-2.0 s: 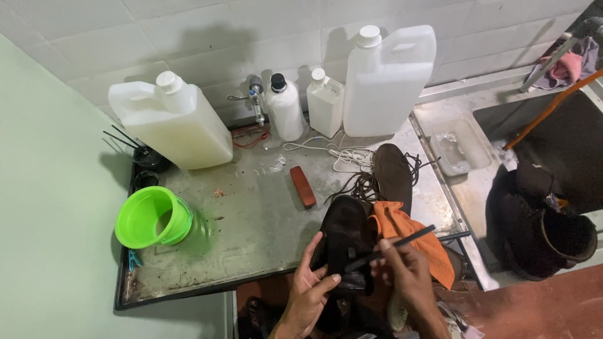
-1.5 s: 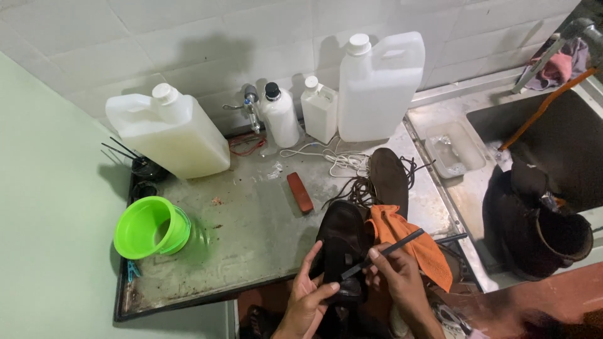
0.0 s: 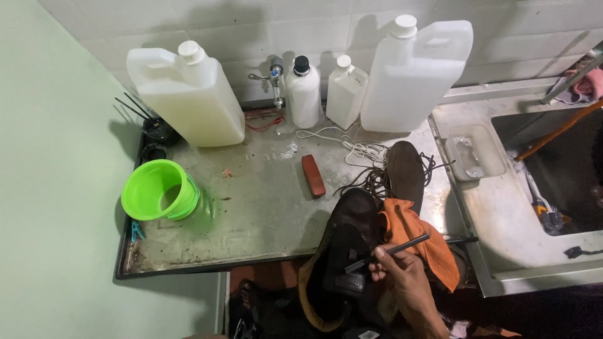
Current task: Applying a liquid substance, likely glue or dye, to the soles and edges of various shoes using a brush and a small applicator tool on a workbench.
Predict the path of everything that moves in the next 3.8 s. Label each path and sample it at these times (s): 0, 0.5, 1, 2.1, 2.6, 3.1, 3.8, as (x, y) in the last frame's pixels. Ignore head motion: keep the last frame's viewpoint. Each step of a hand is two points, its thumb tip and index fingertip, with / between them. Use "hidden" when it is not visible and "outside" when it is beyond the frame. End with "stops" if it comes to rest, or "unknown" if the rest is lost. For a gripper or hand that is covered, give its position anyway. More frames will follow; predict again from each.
black leather boot: (345, 252) (345, 252) (351, 252) (351, 251) (348, 251) (363, 239) hidden
thin black toothbrush-style brush: (387, 252) (387, 253) (385, 255) (401, 256) (401, 254) (445, 252) (418, 265)
left hand: (210, 260)/(234, 266) outside (341, 287)/(325, 304) (351, 282)/(353, 273) (343, 271)/(352, 274) (316, 254)/(327, 247) (343, 266)/(347, 282)
right hand: (377, 249)/(372, 254) (376, 250)/(371, 255) (374, 253)/(369, 260) (389, 256)/(385, 261) (392, 254)/(387, 262) (449, 252)/(431, 257) (389, 265)/(381, 261)

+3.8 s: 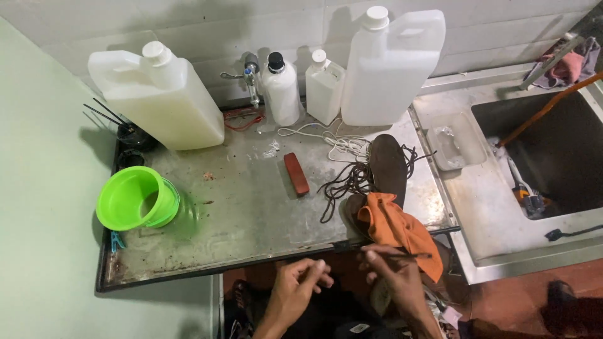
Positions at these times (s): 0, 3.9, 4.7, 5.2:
thin black toothbrush-style brush: (398, 253) (389, 213) stops
right hand: (369, 255)/(363, 252) (382, 221)/(391, 213) stops

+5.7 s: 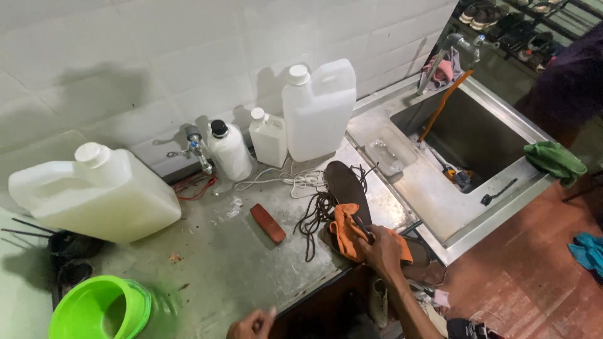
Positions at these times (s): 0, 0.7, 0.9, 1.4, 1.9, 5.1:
thin black toothbrush-style brush: (363, 228) (307, 254) (306, 252) (312, 256) hidden (89, 326)
left hand: (274, 311)/(263, 330) (260, 290)/(255, 290) (257, 290)/(253, 291) (256, 291)/(252, 292) (287, 271)/(285, 267) unknown
right hand: (358, 237)/(365, 228) (307, 257)/(315, 259) (309, 256)/(318, 257) (313, 252)/(326, 262) (453, 312)/(444, 318) (97, 335)/(108, 316)

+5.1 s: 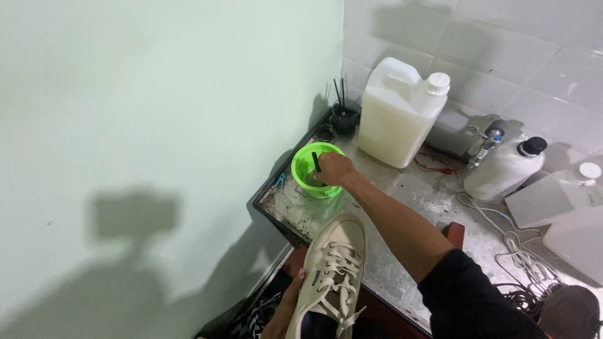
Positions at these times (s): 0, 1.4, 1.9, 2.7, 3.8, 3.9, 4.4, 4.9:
thin black toothbrush-style brush: (318, 165) (502, 331) (485, 336) (482, 331) (474, 329) (500, 334) (485, 318) (470, 320)
right hand: (315, 173)/(326, 171) (499, 334)/(502, 331) (469, 332)/(466, 329) (470, 334)/(478, 328) (462, 331)/(466, 327) (477, 329)/(479, 327) (475, 315)/(478, 314) (461, 315)/(462, 313)

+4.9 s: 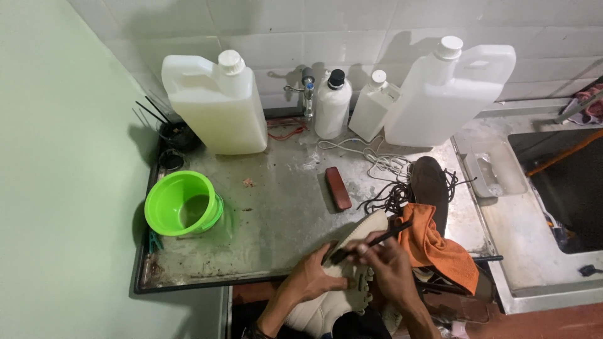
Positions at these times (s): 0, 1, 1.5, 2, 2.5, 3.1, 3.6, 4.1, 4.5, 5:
thin black toothbrush-style brush: (373, 242) (417, 233) (397, 246) (395, 242) (391, 242) (373, 249) (373, 261) (389, 260) (382, 263) (375, 250)
right hand: (366, 243)/(365, 242) (414, 230)/(408, 230) (392, 245)/(390, 239) (401, 258)/(389, 241) (393, 260)/(397, 232) (383, 262)/(377, 245) (372, 260)/(358, 251) (371, 248)/(370, 259) (363, 252)/(356, 261) (364, 252)/(356, 252)

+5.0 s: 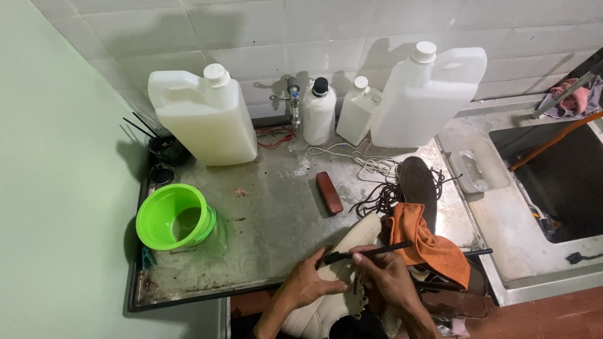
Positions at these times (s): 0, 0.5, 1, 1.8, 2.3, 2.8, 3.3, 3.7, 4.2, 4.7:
thin black toothbrush-style brush: (367, 251) (369, 242) (376, 234) (364, 253) (369, 247) (392, 235) (386, 239) (374, 251) (357, 266) (356, 270)
left hand: (348, 284)/(330, 245) (349, 285)/(339, 247) (349, 284)/(333, 247) (349, 286)/(330, 246) (347, 286)/(331, 247) (350, 287)/(323, 247) (330, 252)/(333, 248) stops
right hand: (357, 254)/(350, 254) (361, 246)/(359, 246) (366, 241)/(365, 240) (360, 256)/(356, 253) (362, 256)/(359, 254) (384, 240)/(381, 241) (375, 247)/(372, 246) (359, 261)/(356, 260) (349, 274)/(346, 272) (352, 274)/(347, 271)

